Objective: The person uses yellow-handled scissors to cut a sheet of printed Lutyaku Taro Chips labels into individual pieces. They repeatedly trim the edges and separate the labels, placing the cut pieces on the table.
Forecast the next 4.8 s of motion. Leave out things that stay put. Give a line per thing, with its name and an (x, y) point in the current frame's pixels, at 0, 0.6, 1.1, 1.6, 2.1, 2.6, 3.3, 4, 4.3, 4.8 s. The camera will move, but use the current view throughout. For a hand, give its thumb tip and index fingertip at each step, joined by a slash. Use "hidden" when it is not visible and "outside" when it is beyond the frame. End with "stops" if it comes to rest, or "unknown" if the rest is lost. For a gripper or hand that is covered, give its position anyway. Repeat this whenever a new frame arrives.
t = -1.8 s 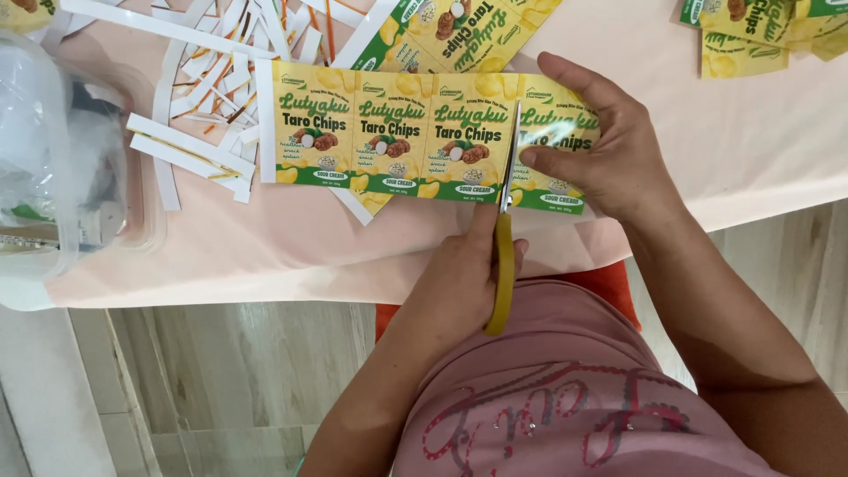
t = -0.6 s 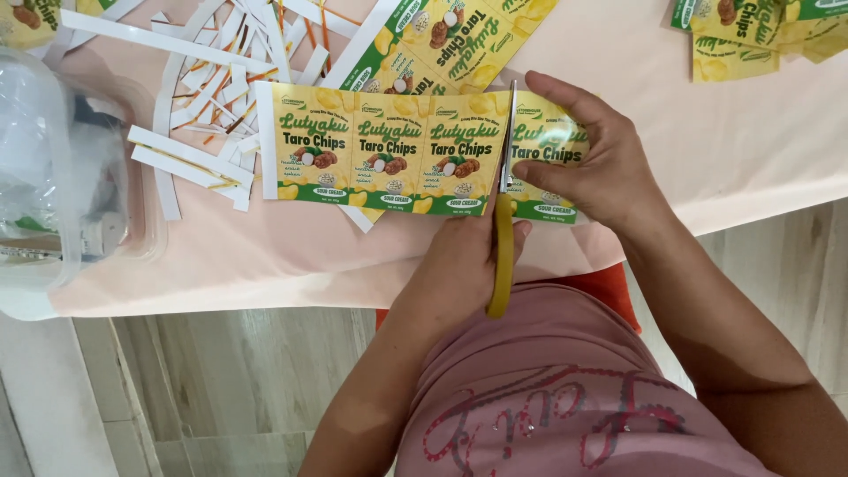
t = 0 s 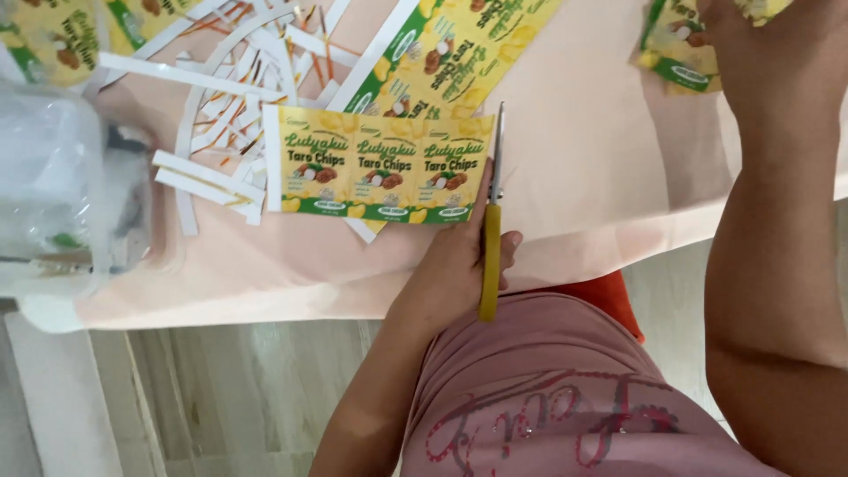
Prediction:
yellow-handled scissors: (493, 216) (505, 238) (477, 228) (502, 159) (493, 152) (491, 152) (487, 149) (483, 135) (484, 138) (477, 135)
strip of Taro Chips labels: (379, 164) (382, 172) (565, 22) (755, 3) (730, 8) (730, 6) outside (749, 13) (750, 17) (717, 49)
left hand: (520, 238)/(485, 155) (524, 263)/(499, 186) (510, 256)/(466, 173) (530, 175)/(476, 80) (518, 172)/(469, 77) (514, 173)/(470, 78) (508, 171)/(471, 79) (508, 163)/(464, 71) (506, 162)/(465, 75) (507, 151)/(457, 62)
right hand: outside (462, 155)/(451, 121) (547, 76)/(569, 74) (535, 44)/(538, 14) (534, 51)/(549, 15) (532, 53)/(548, 13) (527, 54)/(538, 29) (528, 78)/(526, 64) (523, 80)/(526, 65) (479, 100)/(522, 66)

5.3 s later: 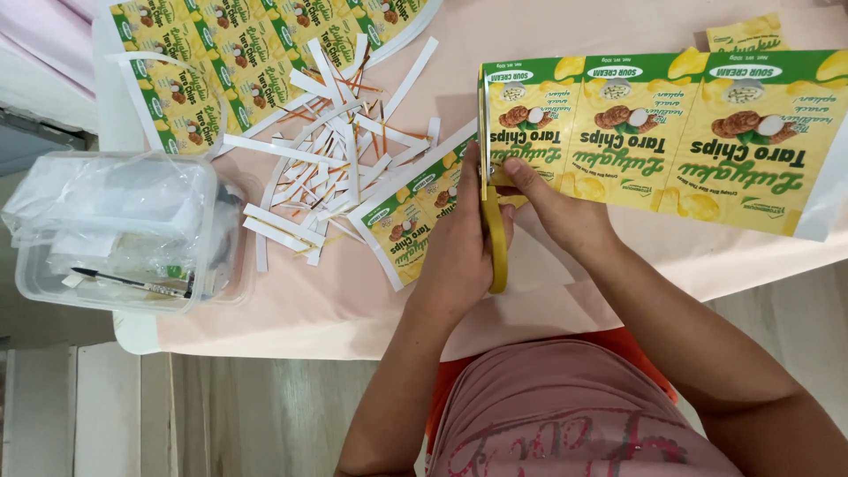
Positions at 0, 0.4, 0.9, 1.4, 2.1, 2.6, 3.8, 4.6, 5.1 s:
yellow-handled scissors: (489, 196) (491, 192) (483, 191) (388, 172) (394, 227) (433, 245) (509, 253) (505, 252) (499, 250)
strip of Taro Chips labels: (665, 135) (667, 136) (655, 126) (581, 94) (444, 157) (464, 121) (495, 115) (488, 120) (479, 119)
left hand: (509, 207)/(471, 147) (511, 205)/(471, 145) (506, 203)/(468, 143) (411, 169)/(394, 140) (414, 186)/(376, 169) (455, 215)/(440, 218) (509, 283)/(497, 207) (516, 277)/(495, 204) (507, 277)/(491, 208)
right hand: (498, 162)/(519, 152) (502, 167)/(521, 156) (522, 189)/(540, 179) (539, 186)/(532, 170) (555, 151)/(554, 97) (543, 149)/(576, 156) (583, 151)/(579, 138) (569, 155)/(564, 144) (562, 157)/(566, 160)

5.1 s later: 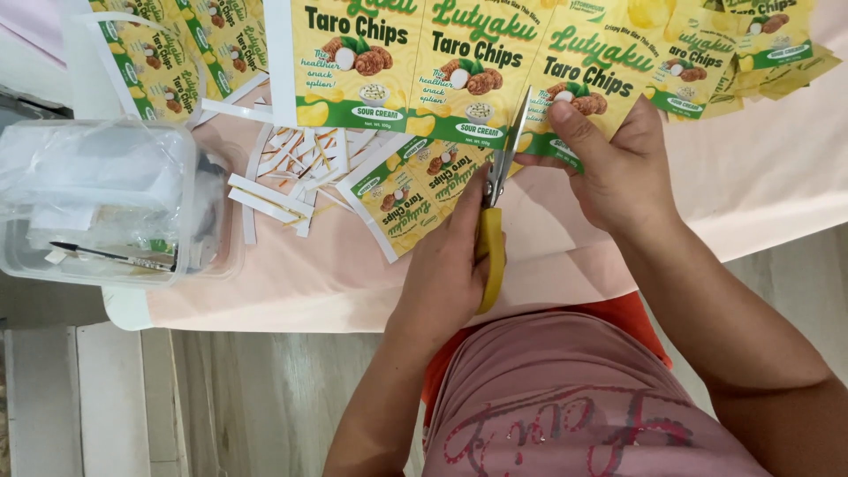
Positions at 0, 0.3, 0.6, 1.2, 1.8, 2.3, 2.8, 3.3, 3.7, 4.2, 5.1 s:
yellow-handled scissors: (492, 212) (487, 212) (486, 210) (466, 218) (462, 229) (465, 230) (466, 232) (477, 227) (476, 228) (480, 224) (462, 230)
strip of Taro Chips labels: (468, 69) (463, 66) (461, 66) (458, 91) (469, 96) (470, 112) (479, 113) (470, 117) (473, 118) (463, 119) (508, 40)
single Taro Chips label: hidden hidden hidden (546, 104) (571, 150) (583, 170) (601, 173) (590, 185) (595, 188) (598, 197) (615, 227)
left hand: (500, 241)/(482, 167) (493, 244)/(481, 169) (494, 236)/(481, 173) (457, 259)/(456, 183) (446, 268)/(463, 196) (451, 269)/(467, 207) (445, 270)/(470, 206) (452, 267)/(463, 244) (446, 268)/(476, 227) (459, 262)/(450, 257) (486, 255)/(464, 193)
right hand: (557, 108)/(561, 112) (551, 109)/(565, 122) (547, 108)/(565, 123) (576, 88)/(516, 56) (546, 129)/(514, 89) (540, 152)/(513, 99) (545, 154)/(520, 98) (541, 167)/(514, 111) (542, 164)/(515, 111) (543, 172)/(509, 123) (546, 149)/(554, 68)

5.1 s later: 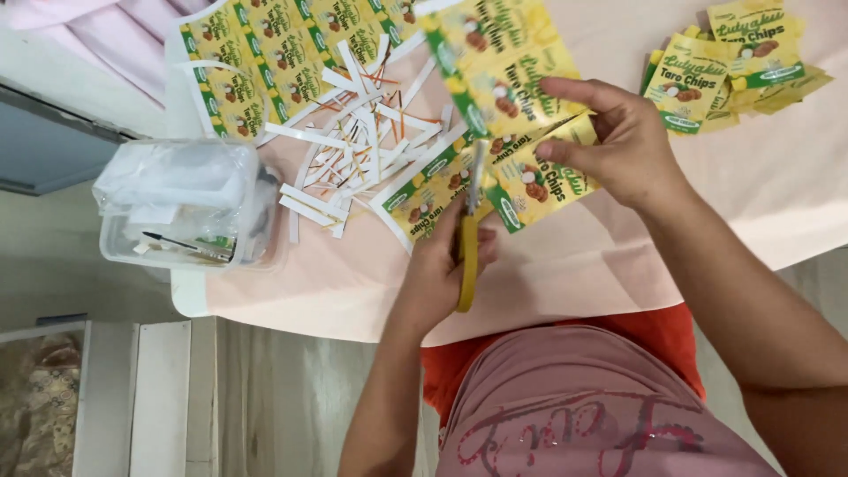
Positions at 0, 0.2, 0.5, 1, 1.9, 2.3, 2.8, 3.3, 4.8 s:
yellow-handled scissors: (470, 225) (472, 194) (497, 188) (475, 168) (503, 189) (519, 191) (515, 190) (510, 189) (510, 180)
strip of Taro Chips labels: (506, 64) (510, 74) (691, 9) (700, 12) (600, 54) (643, 61) (637, 75) (632, 72) (614, 88)
single Taro Chips label: (546, 172) (530, 191) (662, 115) (673, 56) stops
left hand: (490, 246)/(473, 194) (511, 208)/(474, 162) (524, 207)/(491, 166) (498, 186)/(472, 148) (527, 203)/(496, 153) (538, 206)/(502, 155) (531, 203)/(497, 150) (527, 203)/(495, 150) (527, 194)/(499, 148)
right hand: (541, 152)/(546, 85) (540, 164)/(558, 93) (683, 80)/(720, 5) (713, 47)/outside (550, 92)/(544, 104) (554, 92)/(549, 107) (541, 115)/(549, 104) (533, 118)/(543, 106) (524, 146)/(532, 128)

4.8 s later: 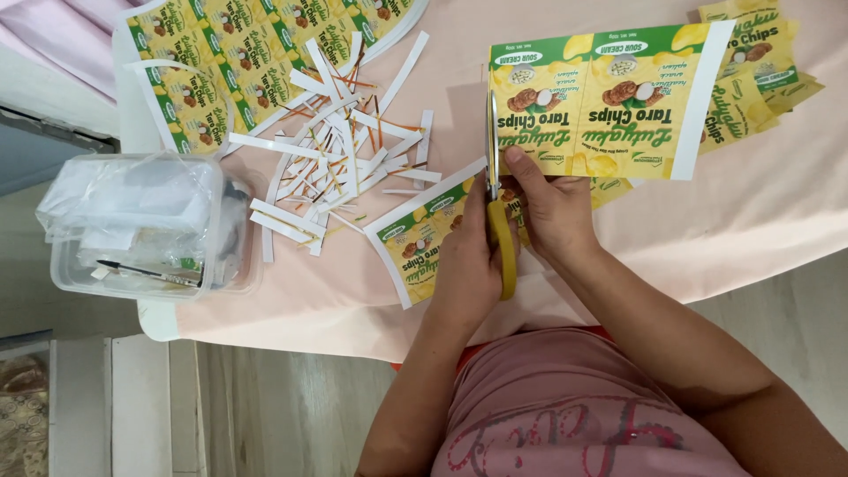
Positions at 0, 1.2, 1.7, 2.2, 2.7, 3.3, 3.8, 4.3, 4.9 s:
yellow-handled scissors: (497, 205) (505, 191) (486, 180) (406, 168) (400, 166) (488, 231) (497, 221) stops
strip of Taro Chips labels: (603, 103) (596, 119) (566, 118) (552, 70) (484, 112) (536, 63) (513, 105) (510, 105) (511, 95)
left hand: (514, 221)/(484, 171) (525, 207)/(489, 154) (507, 200)/(473, 151) (427, 165)/(419, 149) (443, 148)/(419, 153) (512, 250)/(498, 201) (512, 241)/(481, 181) (512, 240)/(482, 180) (510, 237)/(488, 185)
right hand: (510, 162)/(518, 142) (512, 180)/(514, 165) (495, 181)/(497, 182) (529, 154)/(529, 172) (563, 114)/(564, 122) (570, 70)/(582, 87) (542, 118)/(544, 125) stops

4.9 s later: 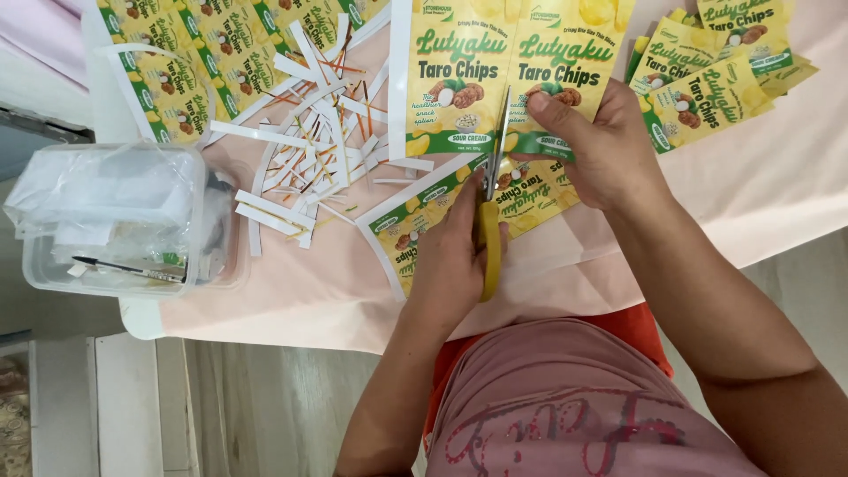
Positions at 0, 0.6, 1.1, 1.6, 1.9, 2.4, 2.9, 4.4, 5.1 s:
yellow-handled scissors: (489, 205) (490, 196) (493, 196) (494, 199) (493, 201) (496, 202) (497, 201) (403, 213) (407, 204)
strip of Taro Chips labels: (506, 77) (490, 99) (489, 100) (454, 122) (446, 125) (445, 126) (437, 138) (436, 168) (431, 164)
single Taro Chips label: (567, 77) (550, 96) (552, 97) (543, 111) (541, 111) (548, 113) (542, 118) (685, 70) (685, 70)
left hand: (505, 226)/(482, 173) (511, 219)/(484, 176) (510, 216)/(483, 175) (512, 212)/(491, 201) (511, 216)/(494, 213) (509, 209)/(494, 210) (508, 213)/(497, 224) (434, 222)/(397, 181) (435, 217)/(404, 176)
right hand: (532, 100)/(537, 105) (532, 120)/(531, 119) (529, 118)/(528, 119) (503, 131)/(507, 136) (505, 127)/(507, 130) (506, 134)/(506, 127) (502, 139)/(498, 131) (444, 146)/(459, 98) (446, 146)/(440, 113)

